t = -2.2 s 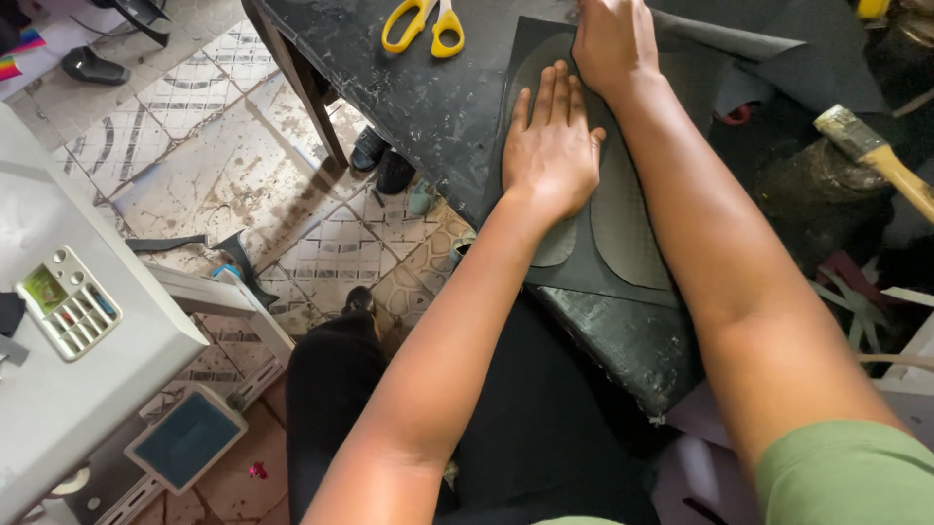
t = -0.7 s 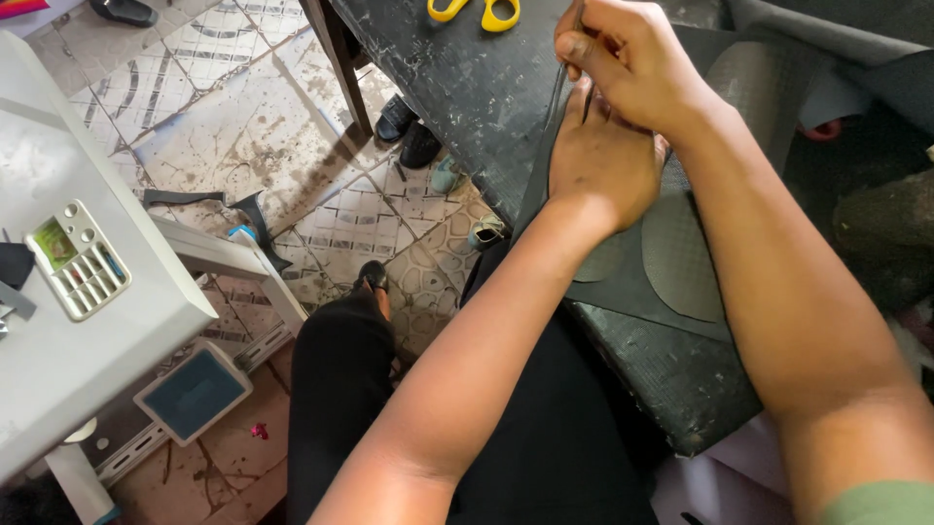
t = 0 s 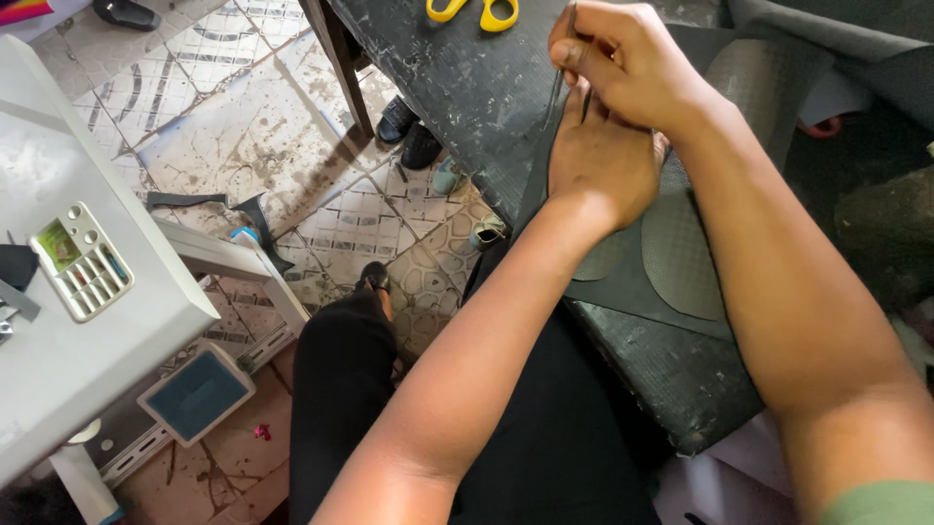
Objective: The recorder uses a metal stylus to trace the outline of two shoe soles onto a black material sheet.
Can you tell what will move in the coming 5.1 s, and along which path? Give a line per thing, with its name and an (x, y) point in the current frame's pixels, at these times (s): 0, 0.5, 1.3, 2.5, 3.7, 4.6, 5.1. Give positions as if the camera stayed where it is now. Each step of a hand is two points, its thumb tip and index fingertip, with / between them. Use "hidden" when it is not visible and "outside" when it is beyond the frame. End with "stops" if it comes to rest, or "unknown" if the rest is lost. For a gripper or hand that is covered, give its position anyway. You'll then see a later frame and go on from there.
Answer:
thin metal stylus: (563, 58) (567, 44) (576, 36) (596, 20) (631, 7) (665, 15) (684, 15)
left hand: (667, 134)/(639, 84) (668, 131)/(635, 71) (672, 115)/(639, 66) (681, 122)/(631, 55) (692, 124)/(632, 53) (689, 125)/(631, 54) (674, 113)/(632, 54)
right hand: (559, 49)/(572, 57) (572, 15)/(574, 26) outside/(584, 10) outside/(606, 5) outside/(636, 9) outside outside/(683, 1)

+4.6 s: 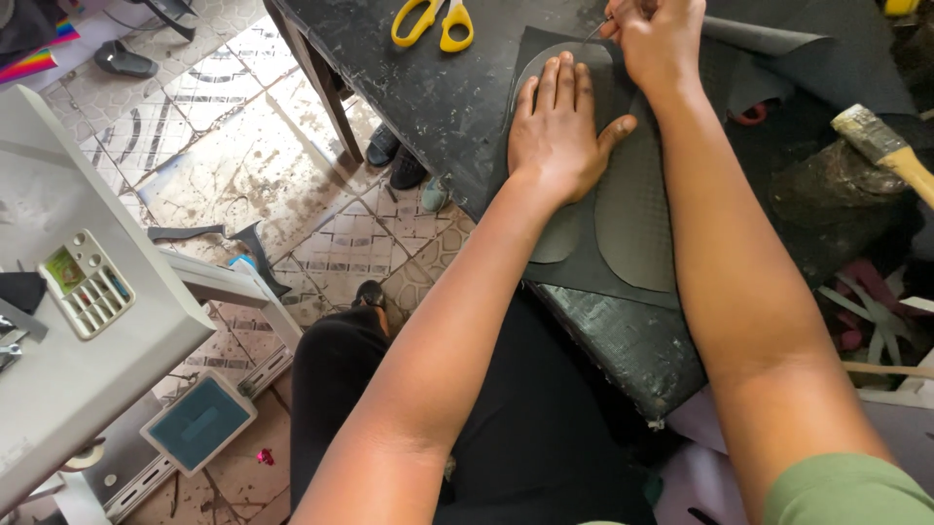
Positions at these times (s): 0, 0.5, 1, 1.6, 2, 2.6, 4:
thin metal stylus: (607, 23) (623, 23) (645, 15) (652, 31) (651, 44) (649, 67) (639, 148)
left hand: (631, 118)/(576, 59) (618, 109)/(577, 59) (595, 111)/(579, 65) stops
right hand: outside/(614, 7) outside/(620, 10) (635, 8)/(625, 21) (645, 21)/(637, 33) (650, 36)/(641, 43) (647, 61)/(644, 68) (632, 141)/(635, 142)

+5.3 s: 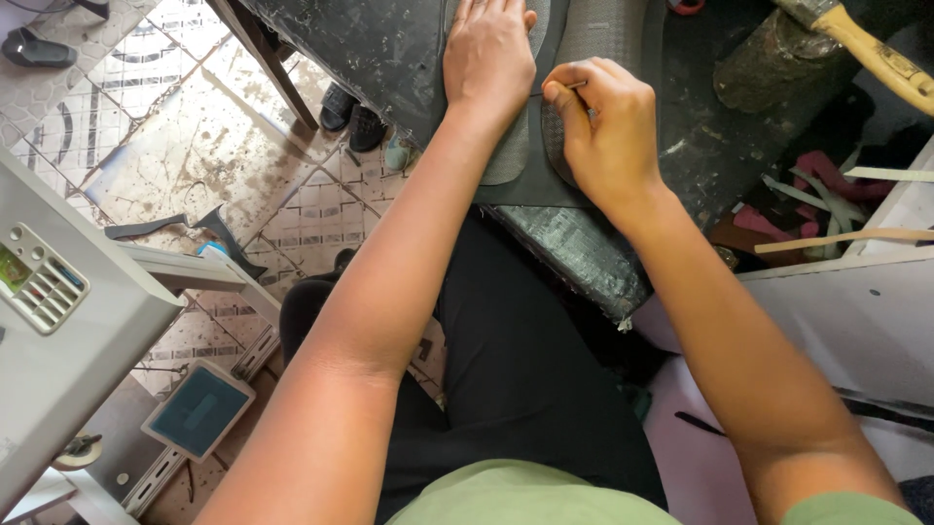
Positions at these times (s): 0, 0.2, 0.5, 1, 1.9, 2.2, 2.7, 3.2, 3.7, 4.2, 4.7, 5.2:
thin metal stylus: (562, 89) (558, 98) (554, 110) (551, 121) (558, 126) (555, 125) (553, 112) (549, 120) (547, 93) (555, 32) (555, 61) (558, 111)
left hand: (527, 12)/(520, 9) (525, 12)/(517, 7) (527, 7)/(517, 10) (530, 4)/outside (516, 51)/(506, 54) (492, 100)/(510, 83) (498, 163)/(502, 95) (496, 158)/(501, 103) (493, 155)/(504, 104) (492, 156)/(500, 111) (497, 141)/(505, 114) (491, 146)/(506, 119)
right hand: (549, 85)/(551, 84) (549, 94)/(549, 94) (547, 105)/(547, 105) (542, 119)/(544, 119) (547, 127)/(547, 126) (546, 123)/(543, 126) (539, 114)/(537, 118) (536, 121)/(536, 124) (538, 93)/(541, 102) (544, 31)/(547, 46) (543, 65)/(549, 71) (548, 110)/(549, 112)

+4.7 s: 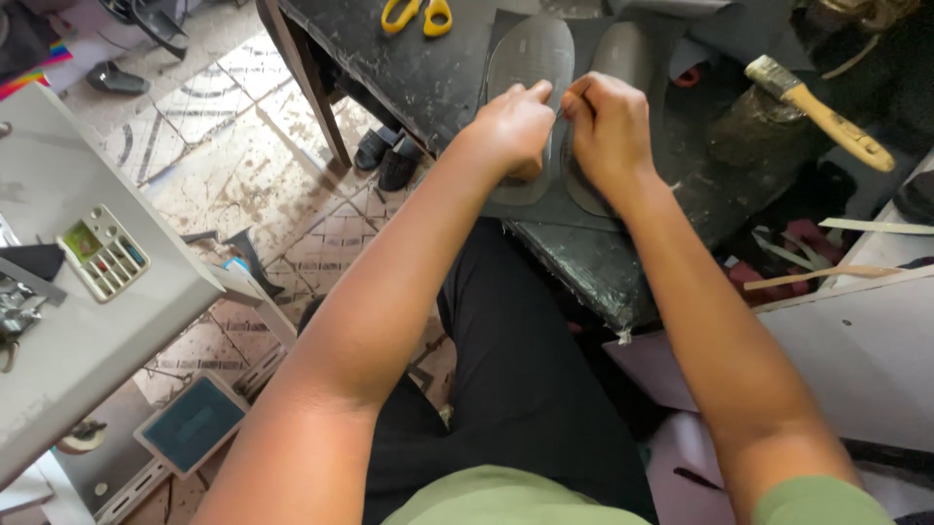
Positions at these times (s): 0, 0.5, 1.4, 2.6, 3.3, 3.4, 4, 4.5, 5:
thin metal stylus: (578, 92) (577, 128) (569, 176) (550, 198) (544, 197) (547, 197) (553, 196) (542, 202) (551, 199)
left hand: (522, 157)/(531, 136) (516, 159)/(531, 139) (509, 165)/(526, 140) (521, 155)/(535, 119) (521, 160)/(537, 118) (521, 163)/(538, 117) (526, 174)/(538, 127) (528, 178)/(540, 125) (528, 180)/(543, 121)
right hand: (568, 93)/(572, 99) (569, 127)/(570, 129) (558, 178)/(561, 178) (540, 193)/(544, 196) (530, 194)/(537, 196) (532, 195)/(539, 196) (543, 187)/(545, 193) (530, 196)/(532, 199) (541, 193)/(544, 199)

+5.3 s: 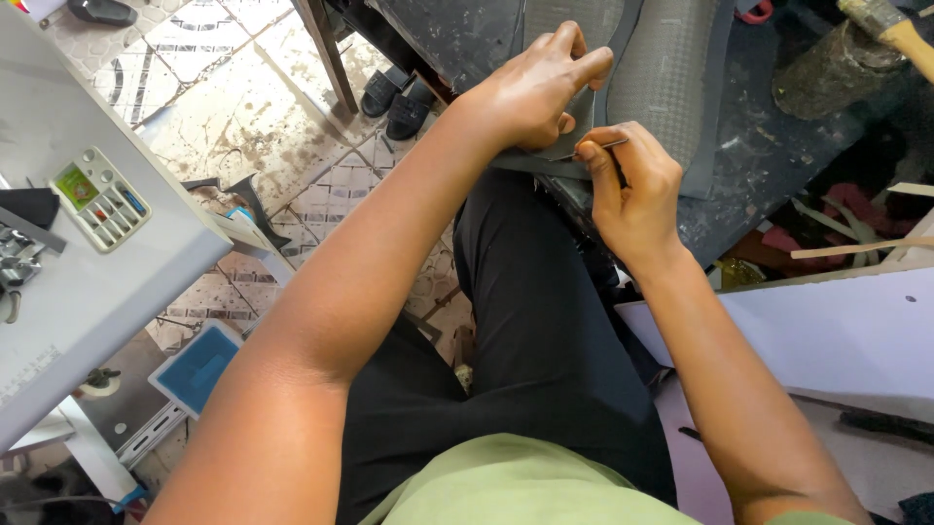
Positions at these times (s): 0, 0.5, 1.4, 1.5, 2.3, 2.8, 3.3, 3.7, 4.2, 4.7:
thin metal stylus: (597, 147) (641, 139) (580, 149) (569, 145) (538, 150) (534, 158) (543, 162) (557, 163) (581, 162) (602, 155)
left hand: (565, 125)/(596, 77) (572, 128)/(586, 93) (550, 139)/(592, 80) (548, 143)/(592, 74) (537, 139)/(593, 69) (537, 130)/(595, 69) (544, 145)/(597, 68) (547, 142)/(598, 68) (546, 137)/(598, 67) (533, 135)/(597, 63)
right hand: (585, 139)/(586, 144) (632, 130)/(626, 139) (575, 141)/(578, 143) (562, 139)/(567, 139) (529, 145)/(533, 144) (524, 153)/(526, 146) (534, 160)/(534, 155) (553, 160)/(548, 160) (579, 158)/(575, 162) (596, 148)/(592, 152)

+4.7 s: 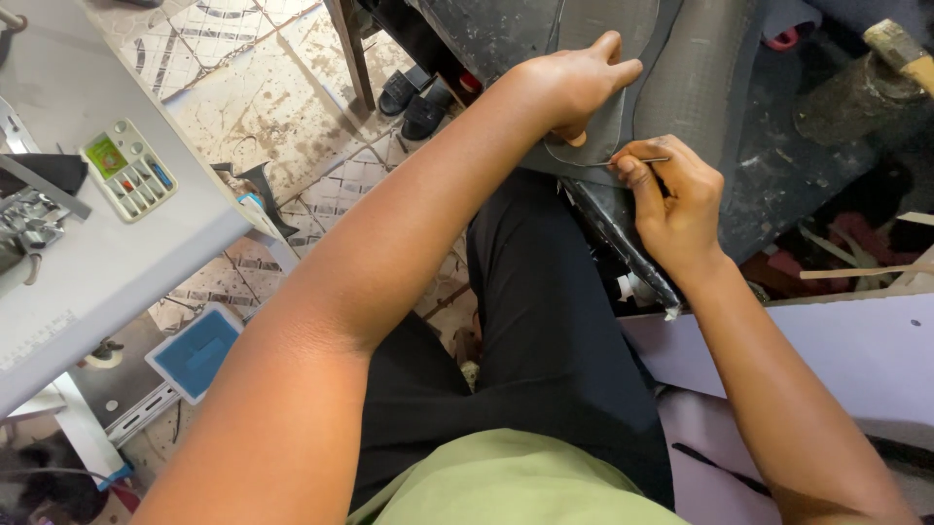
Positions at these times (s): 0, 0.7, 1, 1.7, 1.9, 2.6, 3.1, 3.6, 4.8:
thin metal stylus: (630, 162) (796, 32) (605, 6) (539, 64) (535, 74) (531, 80) (536, 58) (541, 35) (554, 9)
left hand: (557, 140)/(627, 73) (566, 133)/(619, 92) (597, 145)/(614, 120) (632, 133)/(625, 79) (632, 131)/(623, 91) (624, 154)/(621, 100) (626, 133)/(624, 74) (621, 127)/(621, 66) (625, 119)/(621, 78)
right hand: (626, 155)/(621, 159) (814, 19)/(797, 33) outside (534, 72)/(535, 70) (532, 80)/(534, 81) (527, 91)/(532, 92) (529, 69)/(533, 73) (534, 48)/(537, 55) (546, 13)/(547, 26)

